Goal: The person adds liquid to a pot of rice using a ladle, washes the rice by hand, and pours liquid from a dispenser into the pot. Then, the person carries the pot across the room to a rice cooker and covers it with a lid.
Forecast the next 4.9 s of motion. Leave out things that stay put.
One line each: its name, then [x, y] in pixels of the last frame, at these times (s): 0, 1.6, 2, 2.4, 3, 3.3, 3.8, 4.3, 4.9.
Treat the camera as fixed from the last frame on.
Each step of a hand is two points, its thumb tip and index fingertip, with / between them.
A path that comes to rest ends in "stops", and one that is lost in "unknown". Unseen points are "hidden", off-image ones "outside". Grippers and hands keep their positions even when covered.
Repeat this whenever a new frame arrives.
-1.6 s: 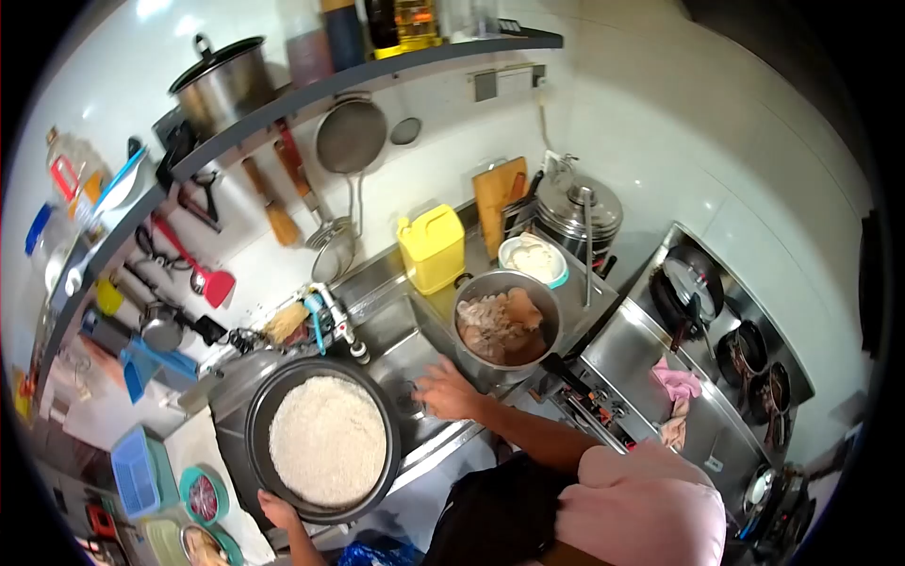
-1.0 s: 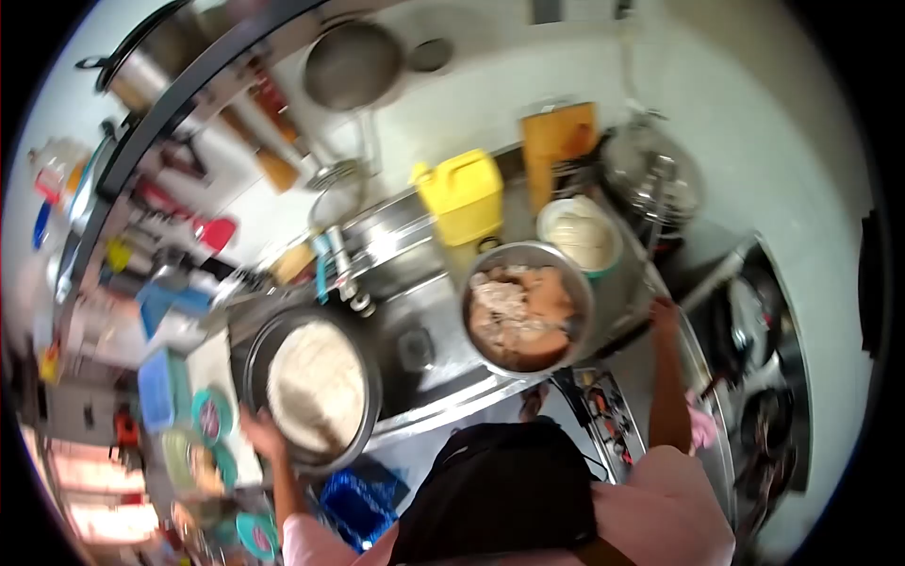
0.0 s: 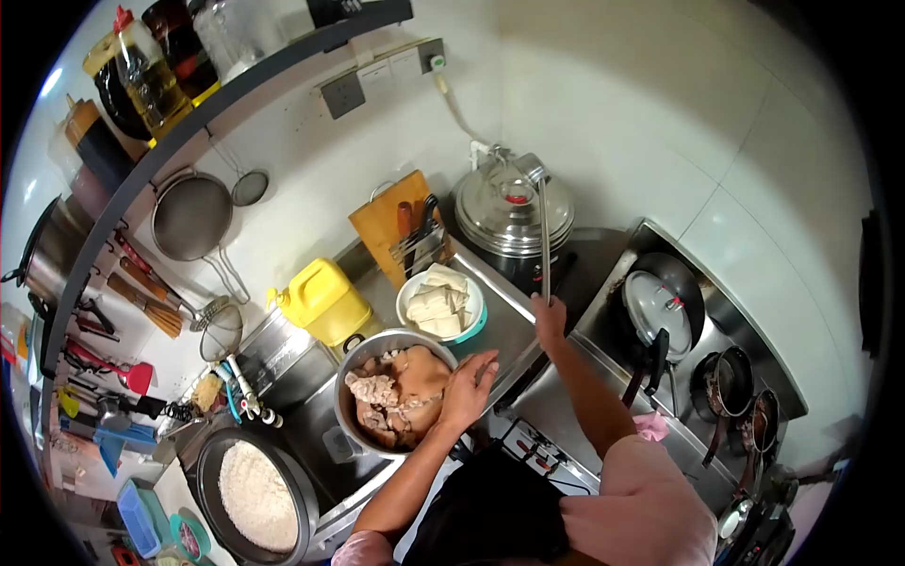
long-handled steel ladle: [544, 219] hidden [416, 251] [434, 242] [501, 215] [512, 233] [496, 224] [491, 210] [475, 237]
domed steel stockpot lid: [513, 202] hidden [553, 223] stops

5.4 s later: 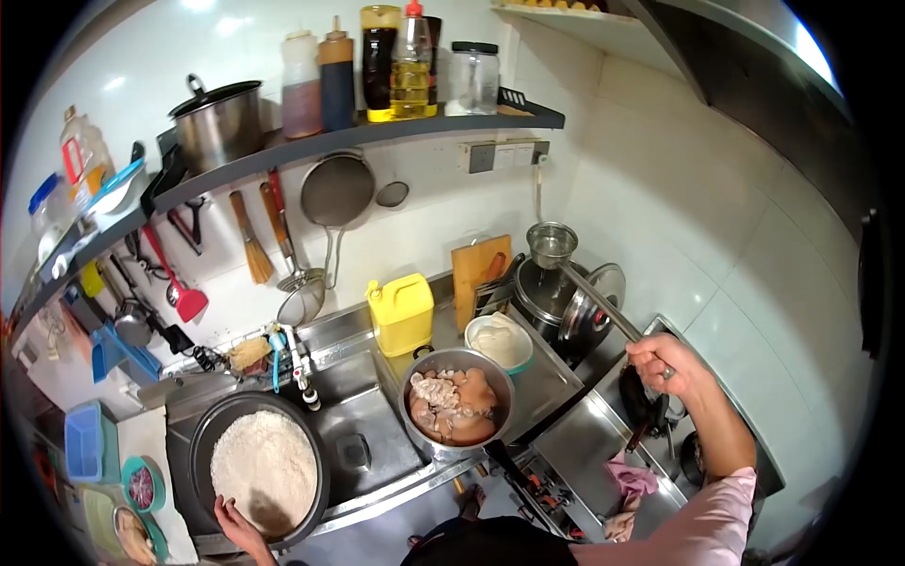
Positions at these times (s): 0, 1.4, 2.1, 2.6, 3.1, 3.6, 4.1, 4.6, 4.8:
long-handled steel ladle: [583, 284] [286, 480] [238, 449] [268, 433] [475, 337] [562, 279] [560, 285] [559, 290] [572, 279]
left hand: [227, 505]/[221, 499] [246, 537]/[221, 542] [245, 536]/[220, 543] [245, 535]/[221, 539] [245, 535]/[224, 537] [242, 524]/[221, 535] unknown
right hand: [630, 349]/[647, 352] [417, 524]/[417, 517] [339, 497]/[343, 488] [424, 467]/[419, 455] [566, 457]/[563, 447] [564, 346]/[565, 351] unknown

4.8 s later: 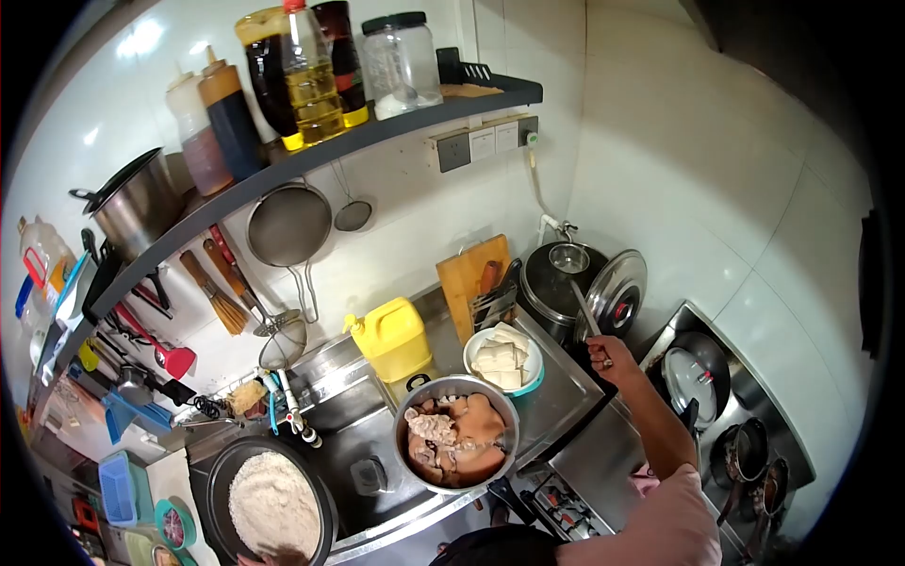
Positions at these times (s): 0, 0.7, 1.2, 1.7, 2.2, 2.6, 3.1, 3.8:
long-handled steel ladle: [577, 290] [432, 398] [283, 537] [269, 525] [252, 525] [282, 494] [562, 340] [554, 303]
left hand: [261, 552]/[238, 556] [268, 561]/[244, 556] [263, 564]/[243, 558] outside/[242, 560] [263, 565]/[242, 560] [264, 565]/[243, 558] [265, 560]/[246, 554] outside
right hand: [590, 340]/[601, 345] [589, 520]/[583, 513] outside outside [359, 563]/[349, 548] outside/[413, 557] [583, 465]/[579, 456] [559, 323]/[563, 324]

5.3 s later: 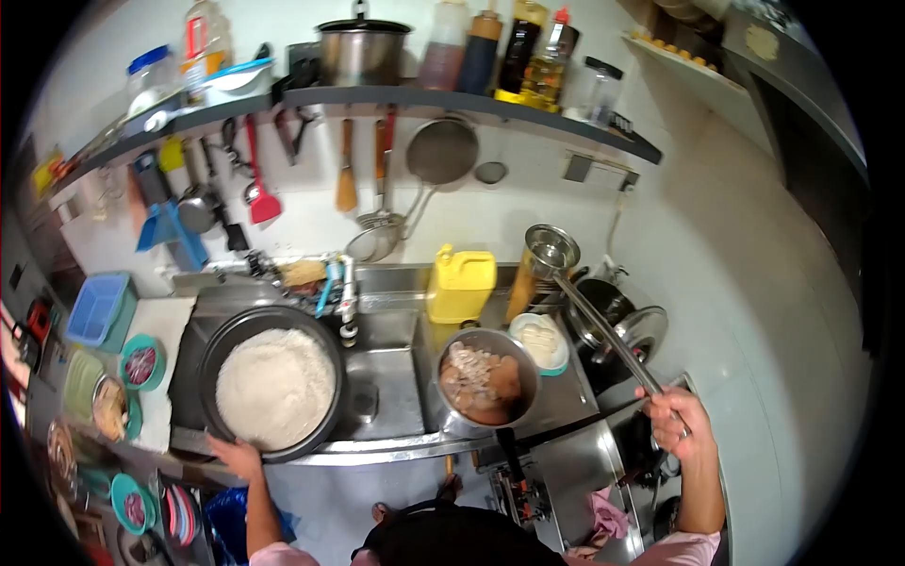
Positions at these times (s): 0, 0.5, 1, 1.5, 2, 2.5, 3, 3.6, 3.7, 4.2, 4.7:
large black pot of rice: [273, 383] [264, 388] [256, 393] [253, 392] [257, 391] [271, 383] [271, 384] [275, 380] [274, 381] [282, 378] [273, 383]
long-handled steel ladle: [584, 306] [370, 378] [312, 350] [254, 371] [286, 374] [447, 323] [621, 309] [594, 319] [593, 308] [618, 311] [650, 297]
left hand: [236, 441]/[207, 435] [236, 442]/[208, 439] [234, 443]/[205, 441] [232, 444]/[205, 441] [232, 441]/[205, 438] [235, 442]/[210, 437] [229, 436]/[206, 434] [240, 433]/[228, 441] [240, 434]/[230, 442] [251, 434]/[219, 437] [232, 441]/[209, 437]
right hand: [659, 398]/[644, 395] [487, 444]/[471, 443] [388, 411]/[391, 408] [332, 425]/[334, 418] [428, 431]/[412, 407] [540, 447]/[531, 434] [607, 390]/[604, 387] [581, 334]/[583, 337] [592, 320]/[595, 324] [614, 347]/[619, 353] [673, 349]/[666, 352]

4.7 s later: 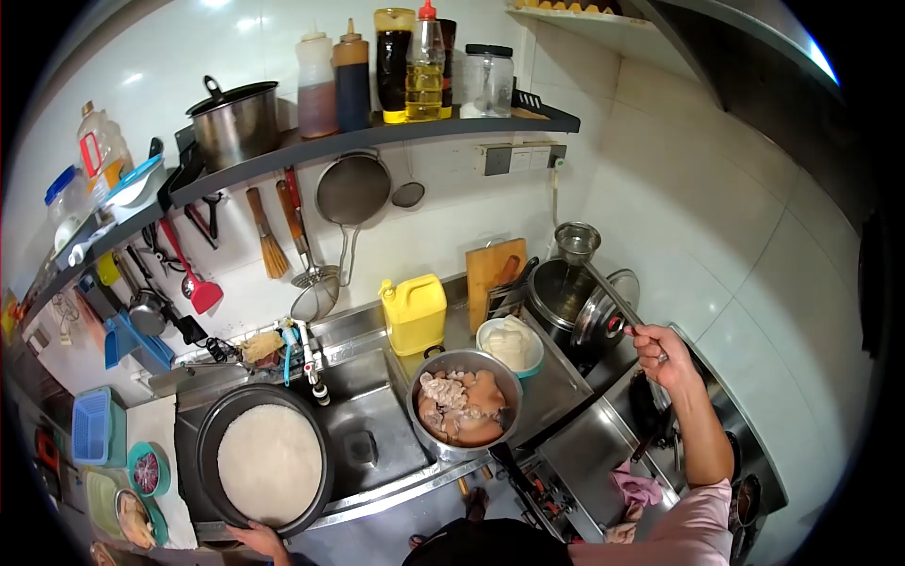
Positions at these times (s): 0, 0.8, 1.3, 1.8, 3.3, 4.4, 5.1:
large black pot of rice: [266, 460] [259, 468] [252, 474] [252, 472] [269, 453] [267, 458] [261, 462]
long-handled steel ladle: [601, 280] [332, 443] [270, 444] [246, 449] [574, 296] [595, 280] [421, 372]
right hand: [641, 329]/[634, 333] [459, 494]/[442, 490] [363, 494]/[363, 486] [350, 495]/[342, 477] [561, 321]/[565, 326] [618, 317]/[613, 319] [559, 447]/[528, 440]

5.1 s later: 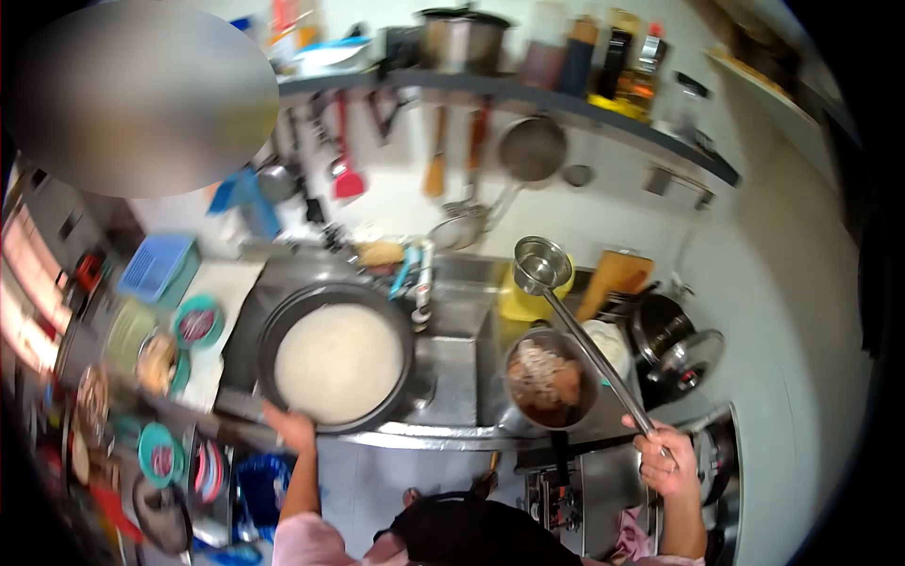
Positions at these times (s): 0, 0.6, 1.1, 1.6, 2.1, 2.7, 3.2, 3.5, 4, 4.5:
large black pot of rice: [335, 357] [320, 366] [315, 366] [321, 364] [333, 357] stops
long-handled steel ladle: [573, 324] [398, 352] [348, 343] [355, 349] [434, 291] [682, 312] [673, 333] [658, 333] [660, 331] [692, 320]
left hand: [290, 413]/[266, 401] [285, 411]/[259, 405] [286, 412]/[257, 406] [287, 411]/[259, 404] [290, 410]/[263, 401] [288, 408]/[266, 398] [288, 406]/[264, 398] [302, 415]/[279, 414] [308, 414]/[276, 421] [290, 404]/[269, 412]
right hand: [655, 435]/[632, 420] [487, 420]/[473, 412] [425, 409]/[420, 400] [476, 438]/[459, 411] [556, 429]/[554, 402] [663, 401]/[661, 393] [650, 357]/[648, 360] [642, 350]/[642, 355] [665, 347]/[667, 352] [705, 356]/[702, 358]

